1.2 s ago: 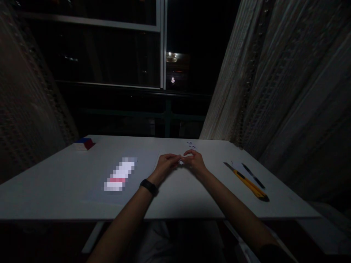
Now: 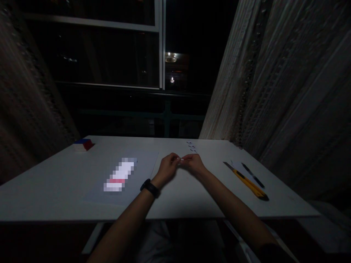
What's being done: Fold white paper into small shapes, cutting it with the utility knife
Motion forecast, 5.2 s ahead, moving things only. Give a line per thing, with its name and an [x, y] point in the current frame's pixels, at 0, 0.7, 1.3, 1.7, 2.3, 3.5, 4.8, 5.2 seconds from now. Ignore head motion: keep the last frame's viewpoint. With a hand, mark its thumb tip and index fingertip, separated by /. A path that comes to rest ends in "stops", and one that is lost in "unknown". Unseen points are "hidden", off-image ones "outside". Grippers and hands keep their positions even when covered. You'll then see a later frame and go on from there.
left hand: [179, 159]/[180, 160] [177, 163]/[178, 165] [181, 162]/[178, 168] [178, 156]/[178, 165] [178, 154]/[180, 160] [183, 152]/[183, 155] [180, 152]/[180, 157] [180, 152]/[179, 159]
right hand: [178, 162]/[181, 161] [177, 168]/[181, 168] [179, 171]/[182, 168] unknown

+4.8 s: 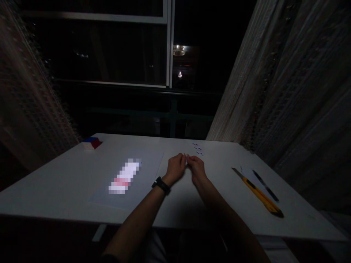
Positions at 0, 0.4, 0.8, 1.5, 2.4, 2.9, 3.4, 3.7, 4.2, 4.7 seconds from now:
small folded white paper: [186, 159] [186, 159] [186, 160] [188, 161] [190, 161] [191, 161] [190, 159] [188, 163] stops
left hand: [185, 157]/[185, 162] [185, 157]/[184, 164] [184, 155]/[182, 163] [186, 155]/[186, 157] [190, 162]/[188, 158] [190, 159]/[189, 156] [190, 160]/[186, 159] [192, 162]/[186, 162] [192, 160]/[190, 162] [190, 158]/[188, 165]
right hand: [186, 155]/[189, 160] [186, 155]/[188, 160] [186, 155]/[187, 157] [188, 162]/[188, 158] [191, 161]/[190, 158] [192, 162]/[191, 158] [194, 156]/[190, 156] [189, 159]/[190, 163] stops

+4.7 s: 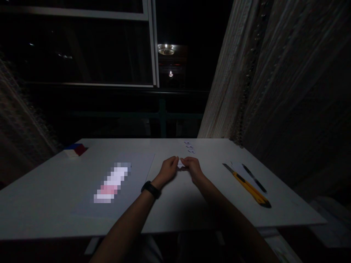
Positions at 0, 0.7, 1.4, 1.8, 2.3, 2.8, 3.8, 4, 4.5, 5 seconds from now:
right hand: [180, 158]/[184, 164] [181, 158]/[180, 157] stops

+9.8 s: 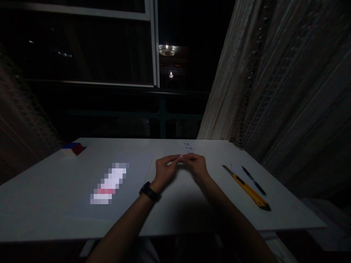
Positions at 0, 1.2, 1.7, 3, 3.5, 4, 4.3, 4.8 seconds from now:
small folded white paper: [181, 159] [178, 158] [180, 160] [177, 167] [179, 160] [181, 157] [180, 160] [178, 160]
left hand: [180, 159]/[182, 158] [178, 155]/[176, 154] [180, 156]/[178, 154] [177, 161]/[171, 160] [176, 153]/[175, 168] [178, 155]/[175, 165] [179, 158]/[178, 166] [174, 154]/[176, 165]
right hand: [181, 159]/[182, 158] [180, 158]/[183, 154] [180, 158]/[185, 159] [176, 166]/[177, 158] [182, 160]/[180, 160] unknown

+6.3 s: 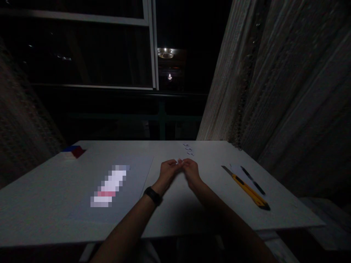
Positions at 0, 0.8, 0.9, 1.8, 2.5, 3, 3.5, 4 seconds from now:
black pen: [253, 180] [253, 180] [253, 180] [253, 180] [253, 180] [253, 180] [249, 175] [231, 145]
left hand: [184, 163]/[180, 166] [182, 167]/[177, 158] [182, 166]/[178, 158] [179, 157]/[178, 159] [178, 162]/[176, 170] [181, 168]/[182, 168] [189, 183]/[187, 173] [186, 182]/[188, 168]
right hand: [178, 160]/[182, 164] [179, 164]/[184, 162] [180, 163]/[185, 162] [182, 157]/[184, 159] [182, 163]/[186, 165] [205, 165]/[206, 167] [249, 178]/[247, 175] [227, 145]/[225, 144]

